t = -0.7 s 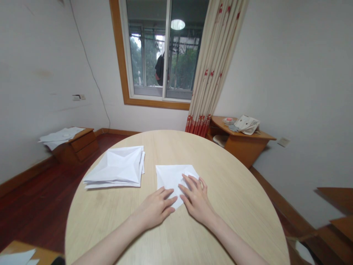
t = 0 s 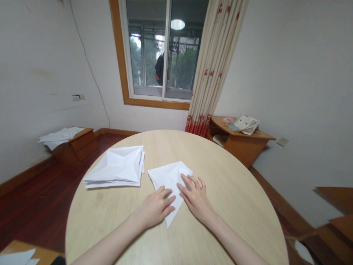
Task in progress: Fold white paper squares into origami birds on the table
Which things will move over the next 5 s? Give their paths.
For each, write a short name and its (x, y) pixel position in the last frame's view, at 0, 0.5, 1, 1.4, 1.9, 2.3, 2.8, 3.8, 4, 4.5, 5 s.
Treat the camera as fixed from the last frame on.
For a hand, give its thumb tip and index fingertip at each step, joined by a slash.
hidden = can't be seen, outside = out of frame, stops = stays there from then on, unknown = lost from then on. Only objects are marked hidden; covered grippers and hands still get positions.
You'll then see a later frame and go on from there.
left hand: (173, 208)/(177, 200) (172, 205)/(176, 199) (171, 205)/(176, 199) (169, 204)/(177, 199) (167, 204)/(177, 199) (167, 204)/(176, 199) (168, 203)/(176, 198) (177, 235)/(179, 200) (177, 241)/(181, 203) (173, 200)/(172, 189) (167, 190)/(166, 178)
right hand: (180, 192)/(177, 185) (185, 192)/(185, 192) (184, 197)/(187, 202) (181, 209)/(183, 213) (177, 222)/(179, 223) (174, 228)/(179, 229) (175, 208)/(180, 210) (189, 194)/(189, 196) (192, 193)/(191, 197) (191, 196)/(191, 200) (186, 200)/(187, 205)

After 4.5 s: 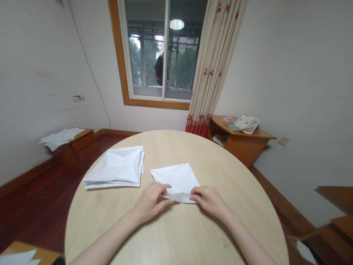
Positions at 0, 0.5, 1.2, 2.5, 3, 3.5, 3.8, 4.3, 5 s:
left hand: (172, 200)/(171, 189) (166, 190)/(165, 178) (165, 189)/(168, 186) (168, 197)/(170, 184) (167, 197)/(171, 184) (168, 197)/(171, 184) (168, 197)/(171, 184) (169, 196)/(174, 181) (163, 214)/(165, 188)
right hand: (191, 196)/(190, 200) (185, 200)/(186, 205) (180, 202)/(180, 203) (173, 205)/(180, 205) (175, 217)/(182, 209) (186, 235)/(187, 212) (186, 234)/(188, 211) (182, 213)/(187, 208) (182, 206)/(178, 193)

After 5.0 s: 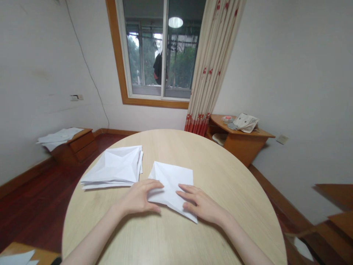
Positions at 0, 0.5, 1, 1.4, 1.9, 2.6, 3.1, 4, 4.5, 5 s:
left hand: (161, 214)/(164, 187) (163, 215)/(166, 189) (153, 209)/(164, 195) (158, 195)/(161, 198) (157, 185)/(160, 183) (153, 180)/(160, 174) (165, 193)/(170, 181) (168, 198)/(171, 184) (167, 199)/(170, 185) (159, 200)/(165, 186)
right hand: (181, 206)/(176, 193) (180, 214)/(177, 191) (189, 233)/(177, 196) (193, 214)/(182, 199) (192, 192)/(194, 195) (191, 184)/(188, 172) (183, 190)/(177, 176) (177, 197)/(173, 186) (177, 197)/(174, 184) (186, 195)/(181, 182)

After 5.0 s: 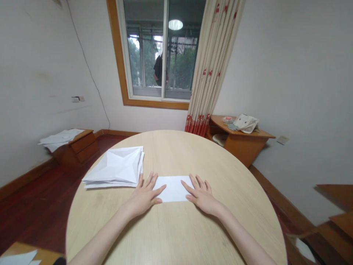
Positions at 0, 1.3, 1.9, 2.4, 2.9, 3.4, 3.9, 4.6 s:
white paper square: (172, 188) (171, 189) (172, 189) (172, 189) (175, 190) (176, 190) (177, 189) (178, 200)
left hand: (161, 200)/(167, 186) (161, 197)/(161, 178) (166, 206)/(165, 175) (169, 203)/(168, 171) (167, 192)/(168, 169) (161, 185)/(164, 176) (165, 192)/(168, 190) (171, 217)/(174, 203)
right hand: (187, 195)/(182, 182) (186, 191)/(179, 182) (181, 203)/(182, 175) (182, 199)/(185, 170) (192, 183)/(186, 176) (196, 188)/(189, 185) (195, 188)/(185, 190) (190, 192)/(180, 197)

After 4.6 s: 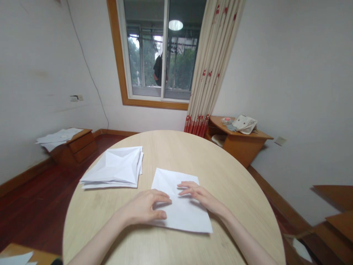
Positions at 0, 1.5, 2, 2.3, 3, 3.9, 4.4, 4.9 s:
white paper square: (178, 200) (175, 194) (175, 194) (175, 194) (174, 190) (178, 193) (174, 195) (173, 195)
left hand: (170, 217)/(173, 203) (177, 237)/(178, 196) (167, 230)/(175, 198) (166, 228)/(175, 199) (164, 209)/(168, 195) (159, 192)/(164, 179) (159, 186)/(161, 174) (160, 187)/(166, 177)
right hand: (190, 192)/(179, 197) (183, 200)/(179, 188) (185, 205)/(179, 194) (183, 208)/(178, 195) (185, 224)/(176, 195) (192, 198)/(185, 189) (193, 189)/(189, 175) (190, 189)/(182, 180)

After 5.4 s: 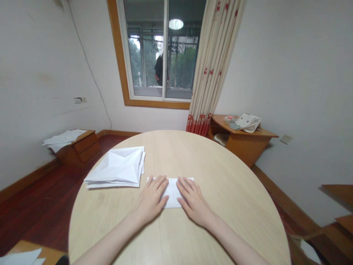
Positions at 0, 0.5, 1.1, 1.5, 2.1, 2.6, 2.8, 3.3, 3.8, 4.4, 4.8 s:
left hand: (166, 195)/(170, 182) (171, 202)/(172, 186) (167, 206)/(173, 188) (163, 206)/(168, 186) (152, 207)/(157, 181) (149, 208)/(156, 180) (154, 209)/(158, 179) (165, 211)/(166, 179) (162, 212)/(164, 177) (164, 207)/(168, 174) (163, 188)/(168, 178)
right hand: (180, 197)/(175, 183) (176, 202)/(174, 185) (176, 204)/(174, 186) (182, 204)/(180, 185) (193, 205)/(190, 180) (195, 206)/(194, 178) (195, 206)/(193, 178) (193, 207)/(192, 177) (191, 193)/(190, 176) (192, 186)/(193, 168) (193, 184)/(191, 181)

